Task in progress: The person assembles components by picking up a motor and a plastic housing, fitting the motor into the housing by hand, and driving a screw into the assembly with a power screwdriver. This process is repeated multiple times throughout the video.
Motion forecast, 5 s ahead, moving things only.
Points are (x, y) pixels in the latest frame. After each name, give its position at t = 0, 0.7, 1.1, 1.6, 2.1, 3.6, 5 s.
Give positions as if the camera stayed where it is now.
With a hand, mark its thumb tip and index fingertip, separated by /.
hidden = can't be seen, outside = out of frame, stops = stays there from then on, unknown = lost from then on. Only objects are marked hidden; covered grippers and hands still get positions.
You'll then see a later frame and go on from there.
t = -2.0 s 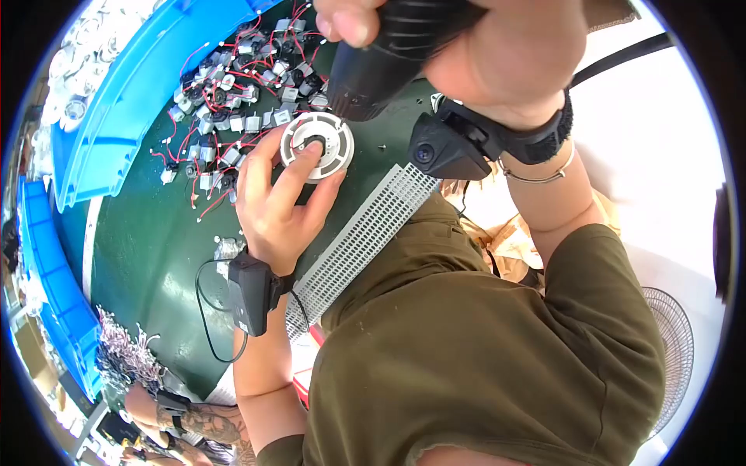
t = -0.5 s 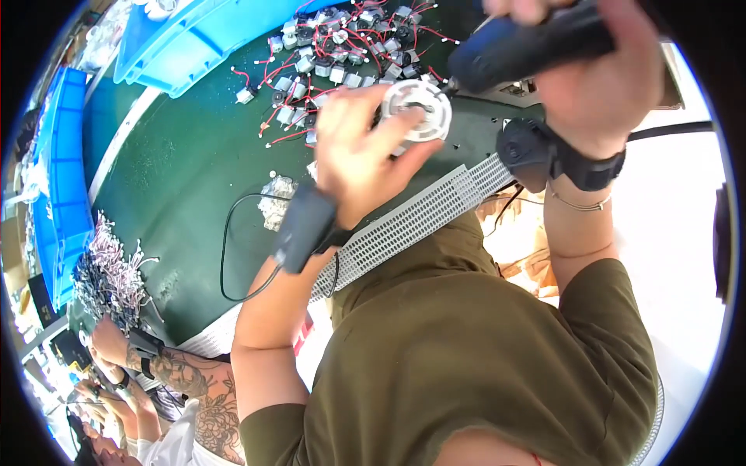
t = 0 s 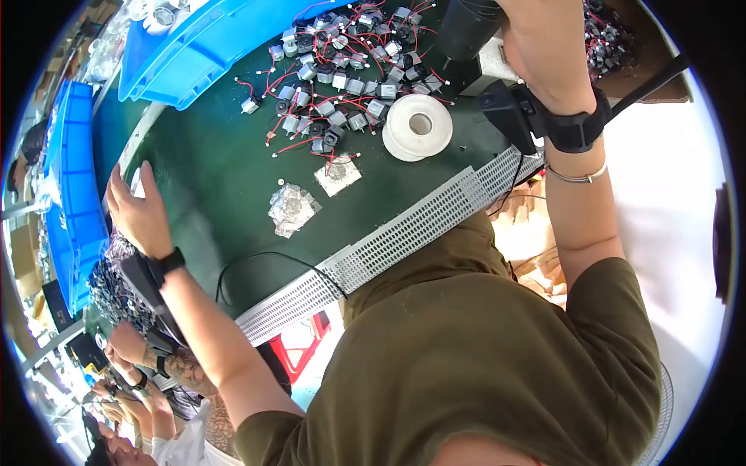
black power screwdriver: (472, 21) outside outside outside outside hidden (574, 59)
round white plastic housing: hidden hidden hidden hidden outside (410, 127) (401, 129)
small motor with red and black wires: hidden (303, 100) (317, 63) (391, 49) (440, 75) (413, 123) (401, 128)
left hand: (139, 163)/(118, 162) (290, 101)/(293, 113) (274, 66)/(287, 76) outside outside (430, 149)/(393, 98) (395, 155)/(411, 123)
right hand: outside (330, 128)/(306, 91) (323, 52)/(310, 44) (496, 146)/(375, 25) (457, 87)/(425, 53) (429, 136)/(421, 117) (592, 24)/outside

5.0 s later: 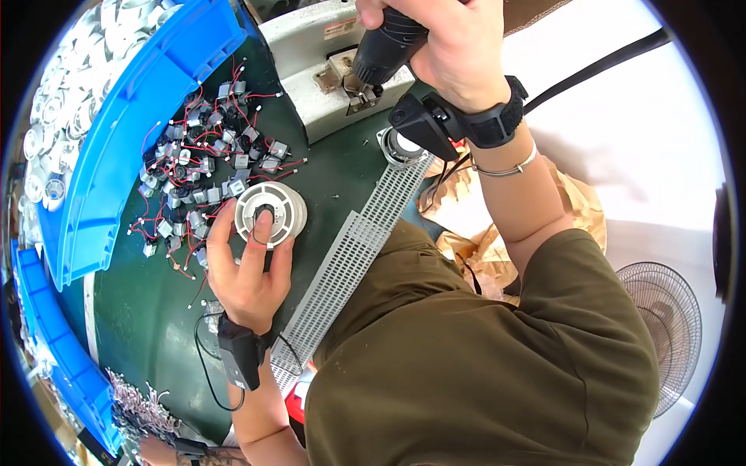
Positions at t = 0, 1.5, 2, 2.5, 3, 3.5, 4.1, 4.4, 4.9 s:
black power screwdriver: (394, 37) (292, 147) (286, 154) (299, 142) (292, 150) (288, 161) (276, 157) (275, 163) (257, 53)
round white plastic housing: (267, 214) (262, 216) (264, 219) (264, 220) (262, 217) (264, 216) (265, 215) (266, 213) (210, 236)
left hand: (278, 236)/(267, 210) (295, 227)/(272, 209) (283, 216)/(270, 203) (296, 226)/(268, 196) (290, 229)/(270, 209) (292, 227)/(272, 211) (298, 230)/(274, 216) (296, 230)/(273, 213) (244, 240)/(203, 235)
right hand: outside (183, 163)/(157, 60) (153, 194)/(113, 107) (157, 150)/(149, 43) (188, 168)/(153, 72) (195, 180)/(143, 124) (172, 187)/(126, 108) (195, 183)/(154, 112) unknown

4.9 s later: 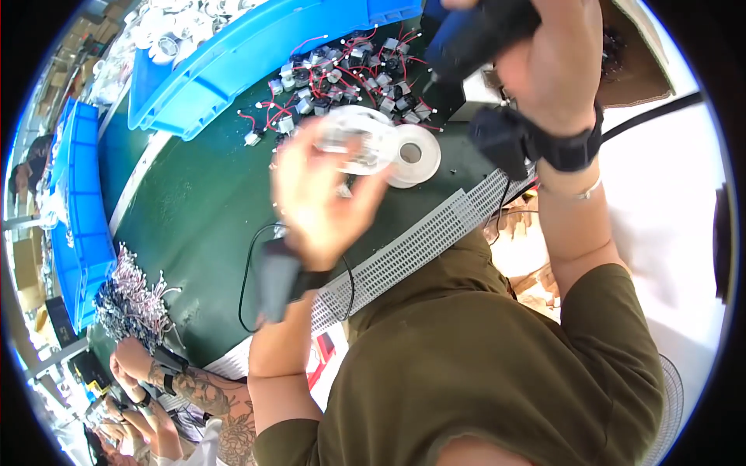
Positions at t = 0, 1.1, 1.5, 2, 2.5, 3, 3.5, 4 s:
black power screwdriver: (490, 33) outside stops
round white plastic housing: (358, 140) (188, 180) (154, 193) (154, 193) hidden hidden hidden hidden
round white plastic housing: hidden hidden outside (402, 150) (421, 162) (421, 162) (409, 152) (413, 145)
small motor with red and black wires: hidden (330, 125) (388, 93) (452, 73) (430, 98) (423, 141) (414, 149) (407, 153)
left hand: (364, 167)/(338, 141) (234, 9)/outside (197, 8)/outside (416, 174)/(399, 122) (418, 127)/(407, 117) (316, 130)/(294, 105) (412, 184)/(394, 128) (417, 191)/(406, 131)
right hand: outside (338, 146)/(320, 120) (400, 95)/(376, 82) (472, 83)/(446, 63) (460, 101)/(424, 79) (436, 146)/(430, 117) (431, 157)/(409, 145) (430, 83)/(421, 22)

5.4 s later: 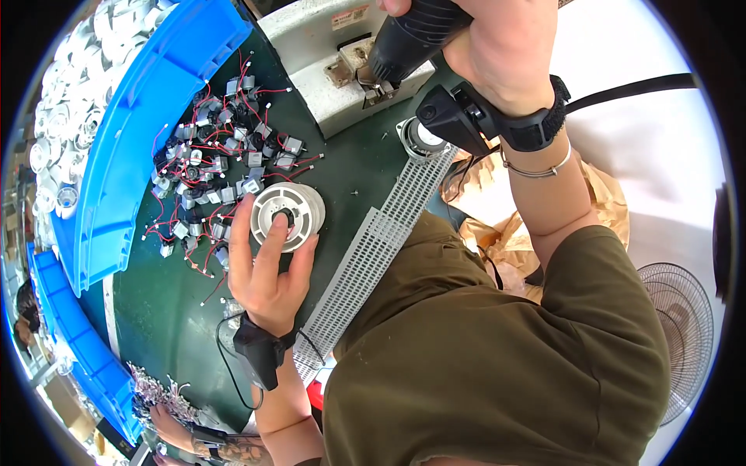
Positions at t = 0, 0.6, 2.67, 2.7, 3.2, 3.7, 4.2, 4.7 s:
black power screwdriver: (420, 31) (337, 87) (192, 47) (207, 31) (207, 40) (55, 111) stops
round white plastic housing: (283, 218) (277, 221) (206, 256) (174, 271) (133, 336) hidden hidden hidden
small motor with red and black wires: hidden hidden hidden hidden hidden (191, 246) (222, 217) (267, 179)
left hand: (302, 235)/(281, 217) (313, 227)/(287, 210) (257, 243)/(223, 244) (218, 254)/(185, 259) (154, 218)/(150, 224) (77, 208)/(92, 199) (104, 118)/(93, 111) (297, 237)/(253, 214)
right hand: outside (264, 58)/outside unknown

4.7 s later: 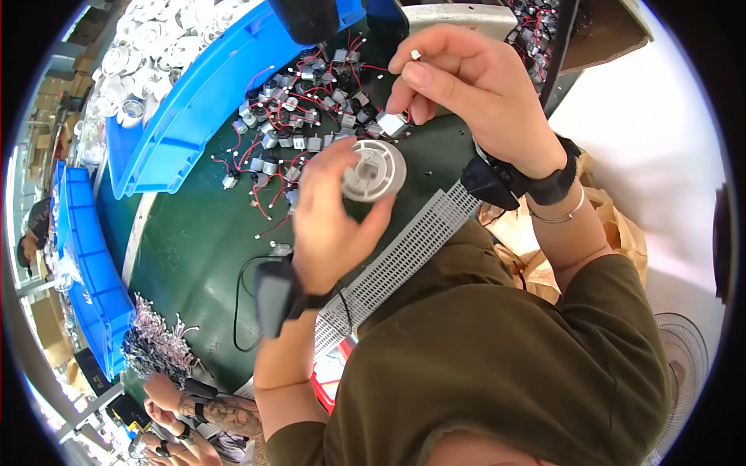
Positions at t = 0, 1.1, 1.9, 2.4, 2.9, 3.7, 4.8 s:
black power screwdriver: (307, 17) (307, 17) (307, 17) outside (520, 54) (520, 70) (435, 117)
small motor with red and black wires: (393, 122) (382, 155) (374, 168) (379, 165) (371, 169) (364, 171) (376, 169)
left hand: (377, 194)/(350, 158) (366, 195)/(351, 128) (389, 200)/(358, 169) (389, 195)/(382, 161) (376, 203)/(370, 167) (372, 202)/(364, 172) (391, 196)/(381, 168)
right hand: (412, 72)/(395, 70) (397, 165)/(382, 136) (348, 113)/(340, 65) unknown

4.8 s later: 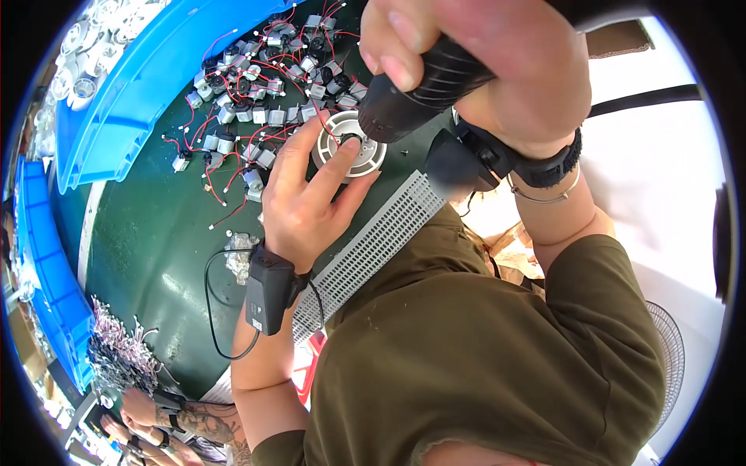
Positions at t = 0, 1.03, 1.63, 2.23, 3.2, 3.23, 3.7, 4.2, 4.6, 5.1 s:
black power screwdriver: (431, 84) outside hidden hidden hidden hidden hidden outside (527, 28) (523, 44)
round white plastic housing: (352, 144) (108, 220) (117, 228) (117, 228) (117, 228) (117, 228) (117, 228) (117, 228) (117, 228) hidden
round white plastic housing: hidden hidden hidden outside (350, 149) (349, 148) (344, 150) (350, 143) (335, 152) (337, 150)
small motor with red and black wires: (351, 142) (105, 224) (99, 219) hidden hidden hidden hidden hidden hidden hidden
small motor with red and black wires: hidden hidden (191, 78) (327, 56) (357, 137) (355, 135) (343, 151) (349, 143) (335, 150) (335, 149)
left hand: (363, 174)/(355, 142) (112, 208)/(94, 212) (197, 85)/(181, 73) outside (370, 170)/(337, 101) (369, 170)/(336, 101) (358, 183)/(337, 126) (349, 176)/(345, 143) (332, 181)/(334, 148) (335, 180)/(337, 147)

